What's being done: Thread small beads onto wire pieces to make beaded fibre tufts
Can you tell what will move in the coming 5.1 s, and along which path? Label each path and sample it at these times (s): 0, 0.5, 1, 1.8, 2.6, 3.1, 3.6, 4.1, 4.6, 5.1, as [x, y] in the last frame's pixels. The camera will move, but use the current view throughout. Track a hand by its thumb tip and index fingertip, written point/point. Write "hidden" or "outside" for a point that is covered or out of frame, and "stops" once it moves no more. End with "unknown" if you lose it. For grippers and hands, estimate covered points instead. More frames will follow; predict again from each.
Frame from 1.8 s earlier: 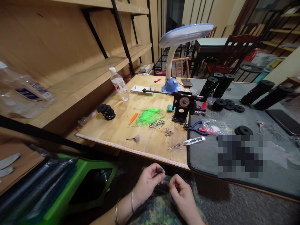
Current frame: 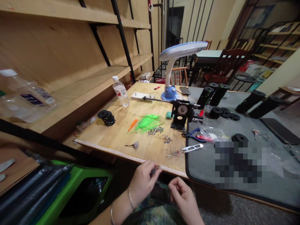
grey beaded wire tuft with pale stem: [154, 170] hidden hidden [150, 150] stops
left hand: [159, 168]/[161, 169] [159, 145]/[161, 144] [164, 140]/[166, 142] [159, 157]/[162, 160] [168, 179]/[166, 180] [167, 178]/[167, 181] [168, 178]/[167, 182] [168, 181]/[168, 182] [169, 182]/[168, 185] [166, 182]/[161, 189]
right hand: [169, 183]/[171, 191] [178, 180]/[177, 187] [180, 180]/[178, 187] [177, 180]/[176, 188] [167, 186]/[165, 196] [165, 184]/[165, 195] [165, 184]/[166, 194] [167, 182]/[166, 191] [167, 187]/[166, 192] [178, 194]/[178, 201]

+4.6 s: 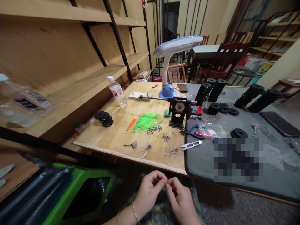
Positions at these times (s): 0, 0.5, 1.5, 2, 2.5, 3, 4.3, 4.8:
grey beaded wire tuft with pale stem: [148, 149] [148, 149] [148, 149] [148, 149] [153, 156] [159, 189] [160, 185] [158, 180]
left hand: [168, 180]/[167, 183] [164, 181]/[160, 188] [162, 193]/[162, 201] [152, 161]/[153, 160] [153, 158]/[155, 153] [164, 182]/[162, 183] stops
right hand: [166, 185]/[166, 190] [177, 191]/[178, 199] [176, 203]/[172, 183] [164, 182]/[166, 192] [169, 178]/[169, 186] [167, 181]/[168, 189] [166, 182]/[168, 191] [162, 186]/[167, 196]

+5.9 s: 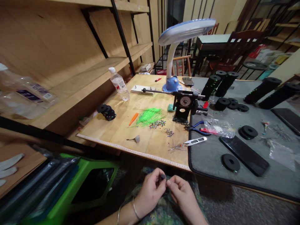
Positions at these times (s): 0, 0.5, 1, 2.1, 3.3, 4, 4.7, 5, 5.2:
grey beaded wire tuft with pale stem: [162, 178] [163, 179] [164, 184] [161, 180] [155, 179] [157, 145] [159, 137] stops
left hand: [165, 180]/[165, 181] [167, 182]/[166, 184] [170, 190]/[168, 183] [170, 182]/[169, 184] [165, 183]/[163, 187] [158, 147]/[160, 148] [182, 174]/[178, 178] [177, 176]/[177, 182] [179, 174]/[178, 180]
right hand: [166, 179]/[170, 188] [172, 175]/[173, 181] [174, 175]/[176, 183] [172, 176]/[173, 183] [182, 188]/[177, 181] [178, 176]/[178, 183] [178, 181]/[174, 180] [177, 181]/[174, 170] [178, 177]/[174, 177]

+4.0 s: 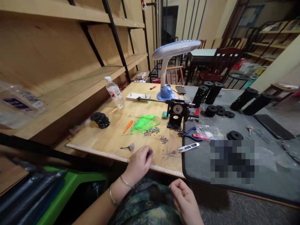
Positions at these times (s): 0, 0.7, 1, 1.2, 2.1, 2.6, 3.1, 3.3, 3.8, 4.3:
grey beaded wire tuft with pale stem: [150, 152] [153, 144] stops
orange beaded wire tuft: [173, 153] [173, 153] [173, 153] [173, 153] [171, 154] [162, 186] [162, 191] [162, 189] [163, 191] [160, 186]
left hand: [152, 155]/[154, 155] [175, 180]/[171, 185] [171, 183]/[171, 190] [173, 182]/[172, 188] [167, 156]/[171, 149] [169, 190]/[164, 189] [169, 194]/[164, 195] [168, 191]/[164, 193] [170, 193]/[164, 195] [166, 188]/[163, 191]
right hand: [172, 183]/[172, 191] [171, 189]/[168, 189] [170, 188]/[168, 177] [171, 185]/[168, 185] [186, 182]/[182, 186] [172, 186]/[171, 190] [166, 190]/[168, 196] [166, 192]/[169, 198] [166, 189]/[167, 195] [172, 191]/[171, 195]

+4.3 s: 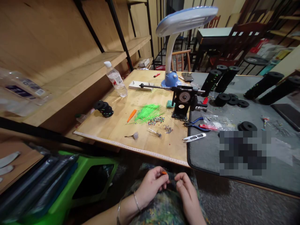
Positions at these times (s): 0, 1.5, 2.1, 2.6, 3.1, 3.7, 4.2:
orange beaded wire tuft: [164, 173] [165, 173] [166, 176] [168, 178] stops
left hand: [171, 175]/[168, 178] [172, 175]/[167, 179] [170, 179]/[169, 182] [170, 180]/[170, 184] stops
right hand: [176, 179]/[175, 182] [172, 186]/[172, 198] [174, 181]/[172, 180] [176, 176]/[172, 179] [176, 175]/[173, 179] [175, 177]/[172, 180] [173, 177]/[171, 178]

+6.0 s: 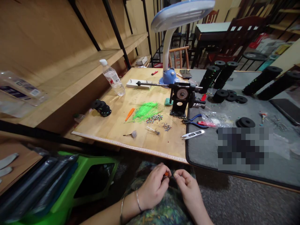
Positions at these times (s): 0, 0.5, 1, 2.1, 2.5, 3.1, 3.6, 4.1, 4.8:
grey beaded wire tuft with pale stem: [155, 131] [155, 131] [155, 131] [155, 131] [155, 131] [155, 131] [156, 131] [156, 130] [169, 167]
orange beaded wire tuft: [166, 175] [167, 174] [163, 177] [163, 170] [166, 172] [174, 149] [180, 134] stops
left hand: [168, 177]/[171, 179] [166, 178]/[169, 179] [169, 175]/[172, 175] [173, 173]/[172, 176] [172, 172]/[172, 177] [186, 140]/[185, 134] [156, 132]/[163, 129] [151, 133]/[154, 135] [169, 171]/[169, 181]
right hand: [174, 173]/[175, 179] [172, 173]/[173, 180] [172, 173]/[172, 177] [177, 179]/[177, 186] [174, 175]/[172, 171] [183, 171]/[181, 176] [179, 170]/[178, 176] [178, 170]/[177, 176] [176, 167]/[174, 170]

